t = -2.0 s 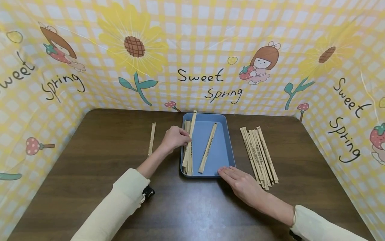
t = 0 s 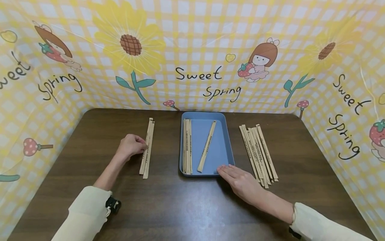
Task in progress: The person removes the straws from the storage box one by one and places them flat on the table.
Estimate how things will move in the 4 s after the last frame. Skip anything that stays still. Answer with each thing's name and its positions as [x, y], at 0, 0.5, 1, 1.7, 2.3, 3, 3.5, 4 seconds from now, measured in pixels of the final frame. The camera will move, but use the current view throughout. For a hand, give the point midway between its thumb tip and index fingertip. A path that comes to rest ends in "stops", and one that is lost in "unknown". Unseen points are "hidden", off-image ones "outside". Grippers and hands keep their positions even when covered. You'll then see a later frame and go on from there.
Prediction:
left hand: [142, 145] [141, 147] [141, 148] [163, 136] [184, 137] [197, 148] stops

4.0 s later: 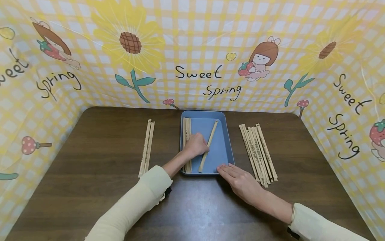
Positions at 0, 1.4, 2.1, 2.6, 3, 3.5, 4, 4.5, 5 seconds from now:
paper-wrapped straw: [208, 145] [180, 135] [158, 141] [148, 143] [144, 144] stops
left hand: [198, 148] [174, 136] [152, 143] [143, 144] [139, 147] [138, 148] [139, 148] [151, 135] [172, 134]

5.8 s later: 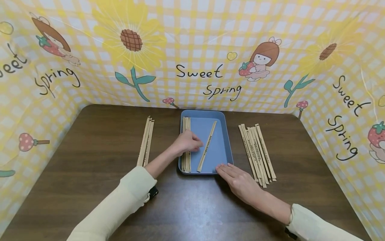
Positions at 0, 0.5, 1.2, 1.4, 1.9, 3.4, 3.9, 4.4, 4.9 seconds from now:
paper-wrapped straw: [207, 146] [208, 146] [210, 146] [210, 147] [207, 145] [157, 138] [147, 142] stops
left hand: [196, 144] [200, 147] [201, 149] [201, 149] [199, 147] [151, 141] [143, 143] stops

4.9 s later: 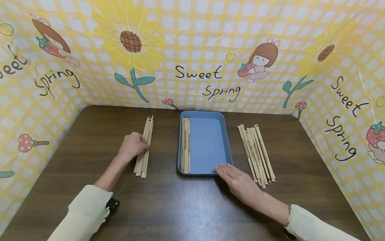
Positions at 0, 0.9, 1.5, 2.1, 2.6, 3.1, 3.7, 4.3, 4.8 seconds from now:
paper-wrapped straw: hidden [186, 145] [186, 145] [187, 145] [188, 145] [192, 145] [194, 145] [196, 145] [197, 145]
paper-wrapped straw: hidden hidden hidden hidden [189, 145] [194, 145] [196, 145] stops
paper-wrapped straw: [189, 145] [189, 145] [189, 145] [189, 145] [191, 146] [195, 146] [197, 145] stops
left hand: [142, 146] [162, 136] [179, 137] [185, 143] [186, 142] [187, 141] [189, 140] [187, 143] [187, 145]

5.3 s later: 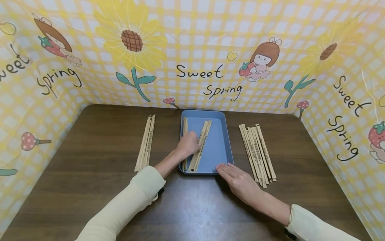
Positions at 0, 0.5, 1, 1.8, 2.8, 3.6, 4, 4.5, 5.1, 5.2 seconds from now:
paper-wrapped straw: [198, 145] [199, 142] [191, 137] [162, 135] [143, 141] stops
left hand: [188, 145] [188, 142] [184, 134] [157, 133] [137, 140] [138, 138] [155, 131] [177, 132] [190, 138] [191, 138]

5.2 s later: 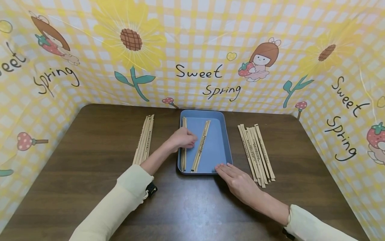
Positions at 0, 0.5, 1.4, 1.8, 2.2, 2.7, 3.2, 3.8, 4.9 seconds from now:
paper-wrapped straw: [200, 145] [200, 145] [203, 145] [202, 144] [195, 138] [180, 135] [167, 137] [148, 137] [147, 140]
left hand: [190, 139] [190, 144] [194, 146] [193, 144] [189, 138] [176, 132] [162, 133] [145, 134] [142, 139]

